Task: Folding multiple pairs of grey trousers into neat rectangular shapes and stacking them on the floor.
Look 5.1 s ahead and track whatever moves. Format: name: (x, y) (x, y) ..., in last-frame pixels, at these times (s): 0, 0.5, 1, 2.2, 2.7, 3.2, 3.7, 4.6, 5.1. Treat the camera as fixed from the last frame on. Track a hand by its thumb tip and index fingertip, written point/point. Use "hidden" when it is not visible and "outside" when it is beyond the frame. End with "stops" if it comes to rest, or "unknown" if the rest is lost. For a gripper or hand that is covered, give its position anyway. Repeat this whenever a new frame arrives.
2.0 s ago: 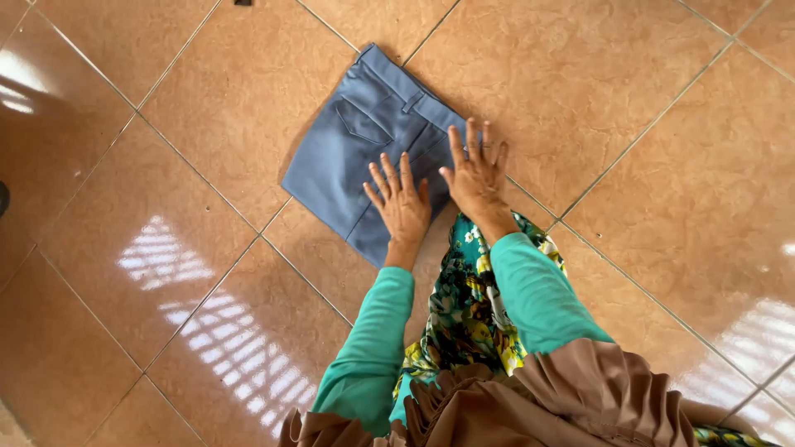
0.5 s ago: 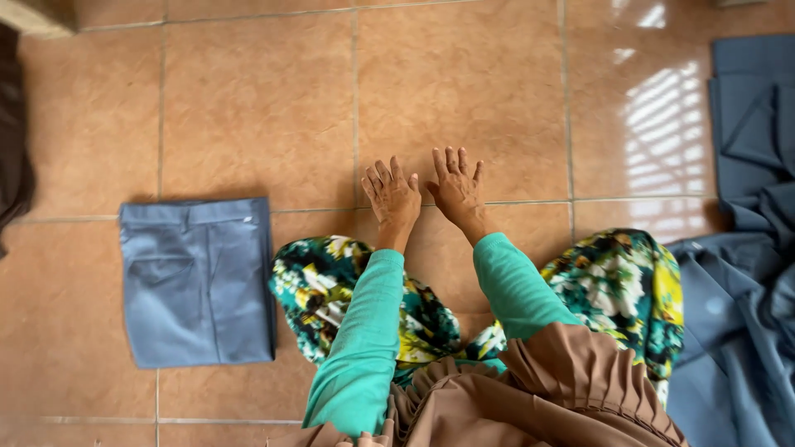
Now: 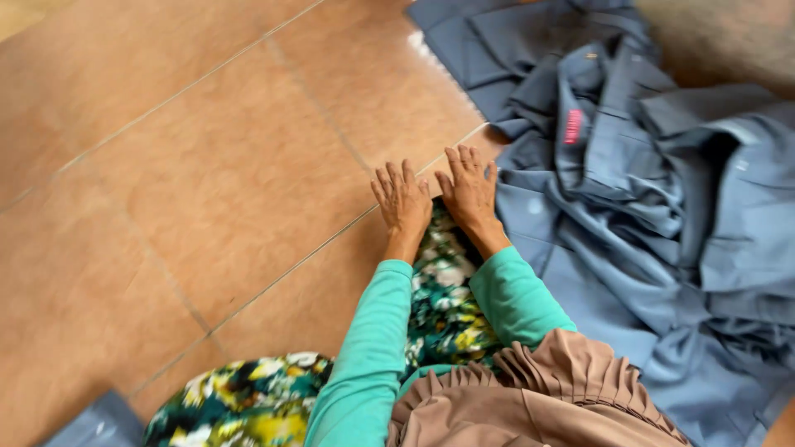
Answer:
grey trousers: (590, 286) (590, 286) (640, 129) (582, 95) (638, 65) (608, 81) (535, 67) (366, 188) (192, 145)
grey trousers with red label: (602, 112) (636, 88) outside outside outside outside outside hidden hidden
left hand: (425, 182)/(405, 162) (577, 170)/(564, 152) (434, 142)/(430, 129) (493, 140)/(491, 137) (489, 102)/(486, 81) (409, 51)/(407, 42) (356, 62)/(355, 50) (171, 225)/(168, 216) outside
right hand: (437, 175)/(447, 149) (599, 171)/(595, 154) (477, 153)/(468, 142) (509, 89)/(515, 73) (534, 57)/(530, 49) (572, 133)/(583, 130) (573, 52)/(585, 38) (434, 145)/(440, 131) (362, 125)/(337, 114)

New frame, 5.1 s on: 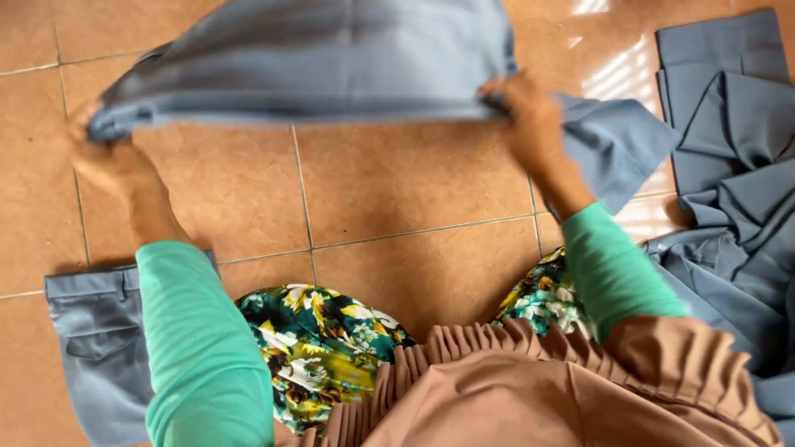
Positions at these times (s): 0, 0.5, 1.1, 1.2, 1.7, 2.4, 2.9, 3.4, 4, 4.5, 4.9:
grey trousers: (360, 62) (356, 157) (314, 200) (313, 201) (289, 172) (328, 180) (333, 182) (336, 184) (339, 191) (340, 191) (421, 185)
left hand: (73, 119)/(86, 120) (303, 215)/(312, 225) (225, 250)/(244, 236) (236, 258)/(257, 241) (163, 204)/(176, 189) (253, 254)/(232, 258) (303, 226)/(308, 233) (317, 229)/(313, 238) (327, 243)/(320, 250) (327, 249)/(318, 217) (438, 229)/(446, 209)
right hand: (500, 111)/(484, 89) (388, 213)/(382, 205) (435, 191)/(426, 184) (428, 194)/(415, 188) (475, 147)/(449, 137) (526, 212)/(506, 195) (497, 182)/(515, 172) (515, 206)/(526, 188) (524, 201)/(541, 184) (501, 182)/(516, 177) (656, 145)/(655, 118)

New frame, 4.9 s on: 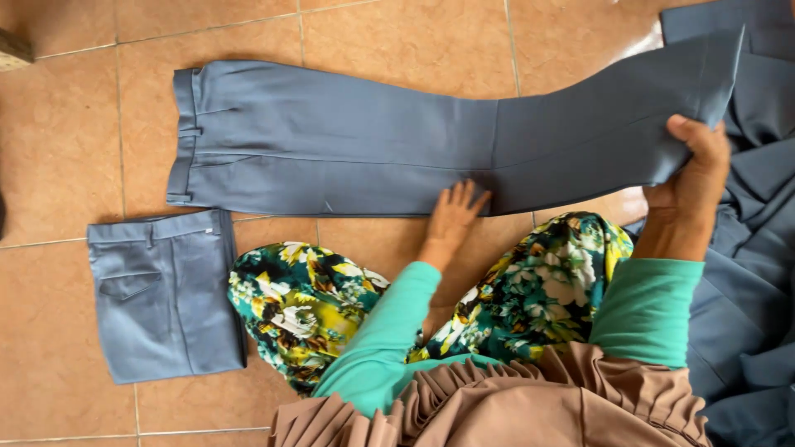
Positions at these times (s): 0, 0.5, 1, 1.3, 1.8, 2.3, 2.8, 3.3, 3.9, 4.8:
grey trousers: (435, 151) (409, 145) (388, 155) (383, 153) (430, 173) (413, 177) (409, 171) (372, 183) (395, 159) (371, 200)
left hand: (447, 201)/(457, 182) (444, 165)/(458, 164) (400, 201)/(392, 181) (406, 206)/(401, 188) (459, 195)/(471, 190) (368, 204)/(355, 209) (381, 226)/(353, 225) (330, 224)/(335, 217) (405, 200)/(410, 229) (338, 240)/(333, 229)
right hand: (677, 128)/(682, 100) (478, 142)/(493, 126) (544, 185)/(569, 166) (536, 176)/(549, 160) (485, 149)/(482, 115) (425, 220)/(438, 191) (430, 243)/(444, 189) (432, 248)/(411, 207) (430, 211)/(444, 204) (473, 162)/(477, 169)

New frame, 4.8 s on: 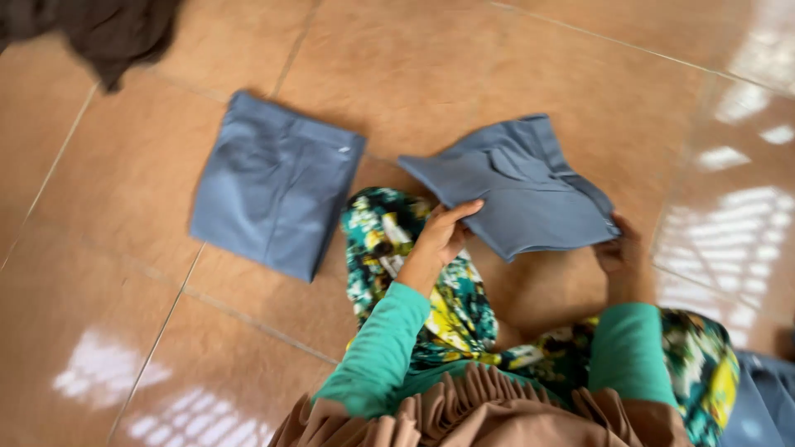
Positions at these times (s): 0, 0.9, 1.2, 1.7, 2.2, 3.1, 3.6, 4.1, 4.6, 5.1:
grey trousers: (519, 189) (278, 201) (270, 203) (269, 200) (268, 197) stops
left hand: (476, 205)/(470, 193) (283, 275)/(263, 276) (278, 277)/(249, 277) (269, 282)/(247, 283) (262, 281)/(238, 278) (319, 184)/(291, 173) (373, 161)/(350, 144) (462, 171)/(442, 148) (650, 229)/(651, 192) outside
right hand: (615, 210)/(614, 217) (347, 168)/(353, 145) (342, 161)/(342, 139) (348, 170)/(349, 151) (352, 170)/(346, 151) (344, 179)/(343, 147) (403, 170)/(413, 138) (487, 188)/(510, 159) (669, 260)/(717, 255) outside

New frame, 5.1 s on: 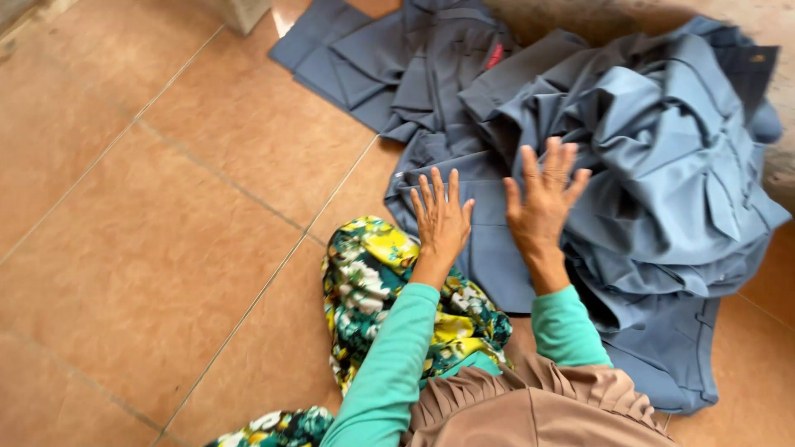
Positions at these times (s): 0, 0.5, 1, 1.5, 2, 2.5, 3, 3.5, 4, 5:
grey trousers: (677, 143) (650, 130) (603, 119) (585, 127) (530, 106) (449, 135) (420, 149) (431, 176) (404, 194) (278, 268)
left hand: (472, 203)/(452, 173) (491, 158)/(476, 141) (391, 111)/(385, 97) (536, 263)/(558, 227) (409, 205)/(407, 193) (314, 238)/(321, 245) (283, 229)/(282, 219) (292, 282)/(324, 280) (235, 282)/(241, 292) (226, 351)/(255, 346)
right hand: (508, 179)/(528, 146) (524, 167)/(520, 152) (505, 177)/(493, 159) (597, 179)/(593, 146) (524, 88)/(521, 80) (354, 180)/(349, 171) (355, 78)/(359, 79) (323, 274)/(317, 264) (343, 262)/(319, 256) (306, 313)/(279, 310)

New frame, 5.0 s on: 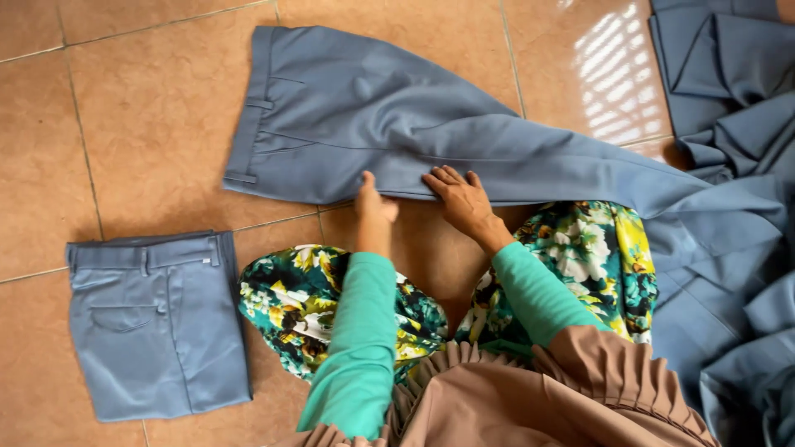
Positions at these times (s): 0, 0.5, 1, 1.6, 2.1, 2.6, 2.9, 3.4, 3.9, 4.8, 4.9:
grey trousers: (460, 143) (419, 149) (394, 139) (354, 63) (345, 134) (351, 127) (373, 123) (363, 123) (380, 130) (374, 135) (378, 139)
left hand: (358, 162)/(372, 176) (291, 175)/(297, 189) (331, 132)/(366, 135) (149, 97)/(178, 74) (244, 204)/(244, 222) (377, 171)/(355, 146) (390, 173)/(374, 144) (393, 173)/(376, 145) (403, 182)/(384, 154) (389, 210)/(399, 176) (381, 209)/(391, 175)
right hand: (442, 198)/(425, 175) (448, 188)/(437, 173) (491, 174)/(481, 169) (598, 59)/(585, 37) (537, 149)/(535, 125) (525, 131)/(536, 118) (560, 127)/(570, 110) (555, 72)/(557, 66) (590, 119)/(606, 119) (595, 133)/(624, 119) (593, 133)/(609, 127)

